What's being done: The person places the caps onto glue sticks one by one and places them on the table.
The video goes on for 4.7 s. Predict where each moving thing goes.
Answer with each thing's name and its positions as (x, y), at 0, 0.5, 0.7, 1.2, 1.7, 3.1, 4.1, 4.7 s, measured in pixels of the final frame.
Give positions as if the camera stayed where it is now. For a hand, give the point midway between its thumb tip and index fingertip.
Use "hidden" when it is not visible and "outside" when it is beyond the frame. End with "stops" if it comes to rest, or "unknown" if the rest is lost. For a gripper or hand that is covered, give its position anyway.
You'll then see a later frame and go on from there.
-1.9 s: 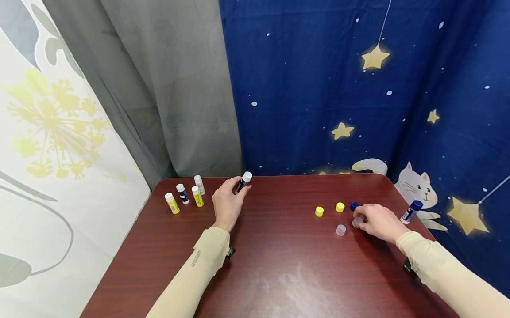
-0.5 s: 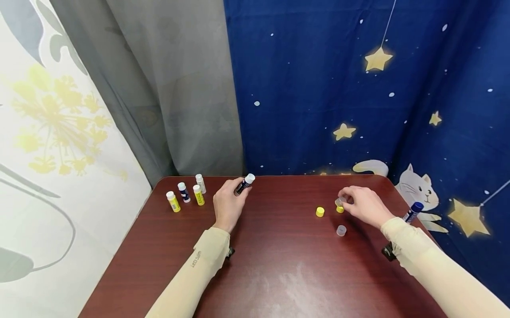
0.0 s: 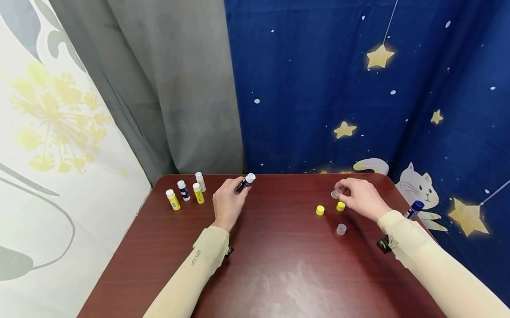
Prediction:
dark blue glue stick: (245, 184) (247, 184) (247, 184) (249, 185) (249, 187) (252, 189) (257, 190) (258, 191)
clear plastic cap: (335, 193) (333, 188) (332, 186) (328, 182) (324, 179) (312, 174) (304, 175) (301, 176)
left hand: (243, 183) (245, 184) (246, 184) (246, 185) (247, 187) (250, 188) (254, 189) (256, 191)
right hand: (333, 193) (330, 188) (329, 185) (325, 181) (320, 179) (309, 175) (301, 175) (298, 176)

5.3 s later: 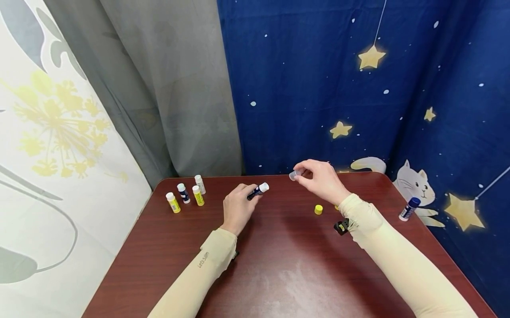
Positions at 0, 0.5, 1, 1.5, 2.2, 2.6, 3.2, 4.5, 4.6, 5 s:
clear plastic cap: (294, 175) (291, 175) (290, 177) (288, 178) (284, 181) (283, 183) (279, 185) stops
right hand: (291, 175) (288, 176) (286, 176) (285, 178) (280, 181) (278, 182) (275, 185) (270, 187) stops

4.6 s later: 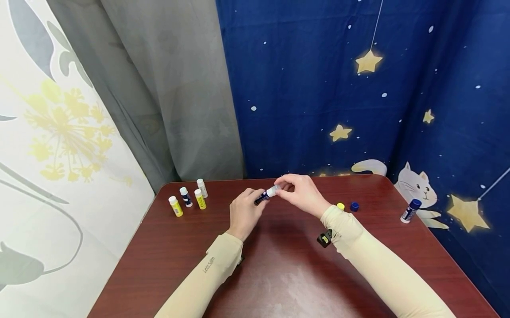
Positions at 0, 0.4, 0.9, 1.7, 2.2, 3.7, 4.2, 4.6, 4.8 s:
dark blue glue stick: (265, 196) (266, 196) (265, 196) (265, 197) (266, 198) (267, 198) (274, 197) (284, 194) (290, 192)
clear plastic cap: (276, 189) (276, 190) (275, 190) (273, 192) (272, 193) (275, 190) (283, 189) (293, 186) (299, 184)
left hand: (262, 196) (263, 196) (263, 196) (262, 198) (262, 199) (259, 199) (254, 199) (246, 197) (241, 195)
right hand: (271, 188) (271, 189) (270, 189) (268, 191) (267, 192) (270, 190) (278, 188) (288, 187) (293, 185)

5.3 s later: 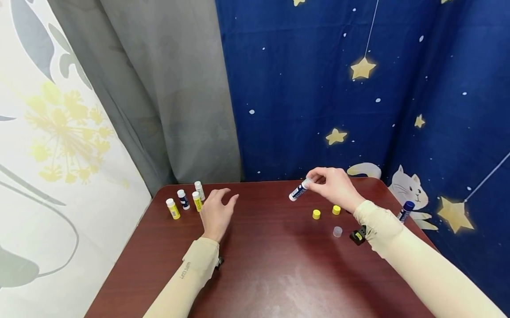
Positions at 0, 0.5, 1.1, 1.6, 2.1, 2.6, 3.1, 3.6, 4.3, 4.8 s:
dark blue glue stick: (299, 192) (303, 189) (311, 183) (314, 183) (320, 185) (329, 186) (338, 186) (347, 188) (357, 190) (360, 192)
clear plastic cap: (308, 183) (310, 181) (319, 175) (323, 174) (328, 177) (337, 177) (347, 178) (355, 180) (365, 181) (367, 184)
left hand: (230, 193) (222, 193) (210, 192) (203, 192) (198, 193) (195, 195) (195, 196) (192, 197) stops
right hand: (302, 184) (305, 181) (314, 175) (318, 175) (324, 176) (332, 177) (341, 178) (349, 179) (359, 181) (361, 184)

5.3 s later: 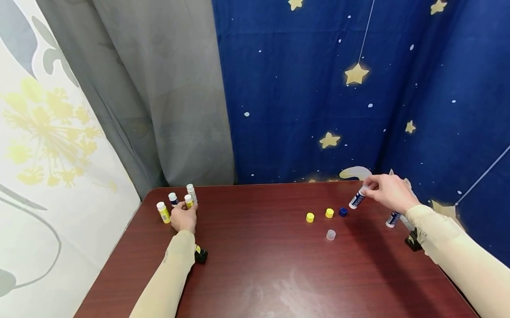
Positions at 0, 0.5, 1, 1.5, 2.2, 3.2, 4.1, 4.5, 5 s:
dark blue glue stick: (358, 199) (360, 200) (361, 203) (368, 208) (375, 212) (379, 216) stops
clear plastic cap: (364, 190) (365, 192) (367, 195) (374, 198) (380, 203) (383, 208) stops
yellow glue stick: (190, 203) (189, 202) (190, 197) (190, 194) (193, 192) (196, 189) (197, 189) stops
left hand: (186, 203) (187, 202) (188, 197) (189, 195) (190, 192) (194, 189) (195, 189) stops
right hand: (359, 190) (360, 191) (362, 194) (369, 198) (375, 203) (378, 208) (379, 206) (377, 201) (366, 195)

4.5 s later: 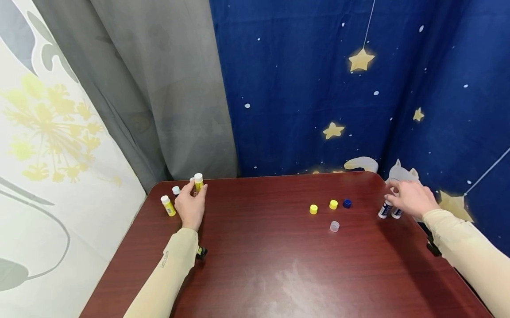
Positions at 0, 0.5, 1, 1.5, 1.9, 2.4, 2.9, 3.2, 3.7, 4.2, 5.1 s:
yellow glue stick: (199, 183) (202, 183) (202, 182) (205, 180) (206, 181) (208, 183) (210, 184) (211, 185) (214, 186) (218, 187) (220, 185)
yellow cap: (333, 204) (333, 204) (333, 204) (333, 204) (333, 204) (333, 205) (334, 206) (335, 205) (336, 201) (333, 197) (329, 184)
left hand: (197, 183) (199, 181) (200, 182) (203, 179) (204, 180) (207, 181) (209, 181) (210, 183) (212, 183) (216, 184) (218, 183)
right hand: (382, 194) (371, 187) (354, 186) (339, 192) (330, 197) (326, 203) (327, 207) (328, 206) (328, 203) (325, 199) (320, 185)

